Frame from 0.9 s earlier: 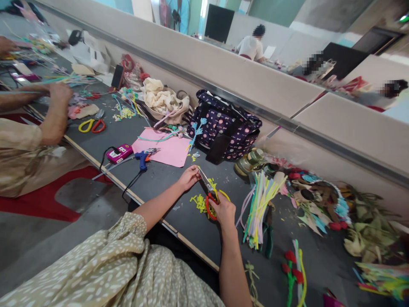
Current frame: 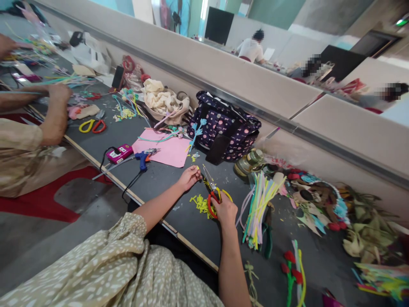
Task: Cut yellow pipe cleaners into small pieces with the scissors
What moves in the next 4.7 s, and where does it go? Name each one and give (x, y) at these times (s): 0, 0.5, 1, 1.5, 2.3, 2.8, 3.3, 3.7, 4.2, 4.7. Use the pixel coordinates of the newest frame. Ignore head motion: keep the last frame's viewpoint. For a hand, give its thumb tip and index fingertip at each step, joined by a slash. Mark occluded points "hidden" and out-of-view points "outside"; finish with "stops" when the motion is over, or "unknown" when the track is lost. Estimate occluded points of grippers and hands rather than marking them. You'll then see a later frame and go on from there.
scissors with red and yellow handles: (213, 191) (218, 190) (218, 189) (219, 189) (220, 190) (217, 190) (218, 188) (217, 189) (218, 189) (226, 187)
left hand: (200, 169)/(197, 169) (208, 177)/(207, 177) (204, 183)/(212, 174) (194, 169)/(201, 159) (194, 171)/(203, 171) (186, 168)/(194, 171) (187, 159)/(194, 159) (188, 159)/(191, 156) (188, 166)/(194, 157) (198, 189)/(195, 187)
right hand: (213, 197)/(217, 196) (218, 197)/(223, 195) (214, 196)/(222, 194) (215, 196)/(224, 193) (218, 195)/(225, 192) (216, 195)/(222, 191) (216, 194)/(222, 189) (215, 194)/(222, 188) (215, 194)/(222, 187) (222, 192)/(230, 188)

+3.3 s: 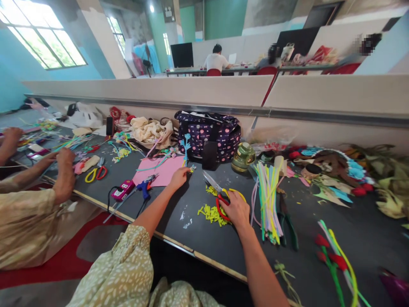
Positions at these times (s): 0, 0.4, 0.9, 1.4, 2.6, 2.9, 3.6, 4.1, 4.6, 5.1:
scissors with red and yellow handles: (221, 193) (221, 194) (221, 194) (228, 189) (226, 189) (222, 192) (213, 197) stops
short yellow pipe cleaner piece: hidden hidden hidden hidden (197, 194) (198, 187) (192, 178) stops
left hand: (185, 175)/(191, 173) (185, 174)/(187, 171) (187, 181)/(189, 171) (201, 200)/(199, 200) (200, 191)/(198, 192) (197, 186)/(198, 182) (191, 181)/(192, 177) stops
right hand: (221, 200)/(226, 192) (220, 200)/(225, 191) (220, 200)/(225, 191) (226, 196)/(232, 189) (224, 196)/(231, 189) (221, 198)/(227, 190) (213, 205)/(219, 195) stops

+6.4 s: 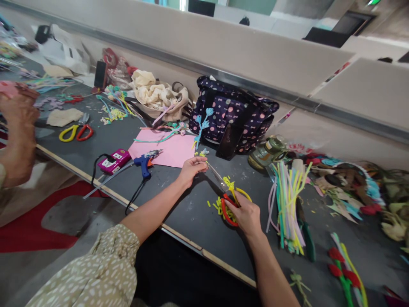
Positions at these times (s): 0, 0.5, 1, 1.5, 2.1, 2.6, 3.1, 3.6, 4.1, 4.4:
right hand: (227, 201)/(230, 196) (228, 199)/(231, 193) (227, 199)/(232, 192) (227, 199)/(232, 192) (228, 198)/(233, 191) (229, 199)/(236, 191) (227, 200)/(233, 198) (227, 201)/(232, 198) stops

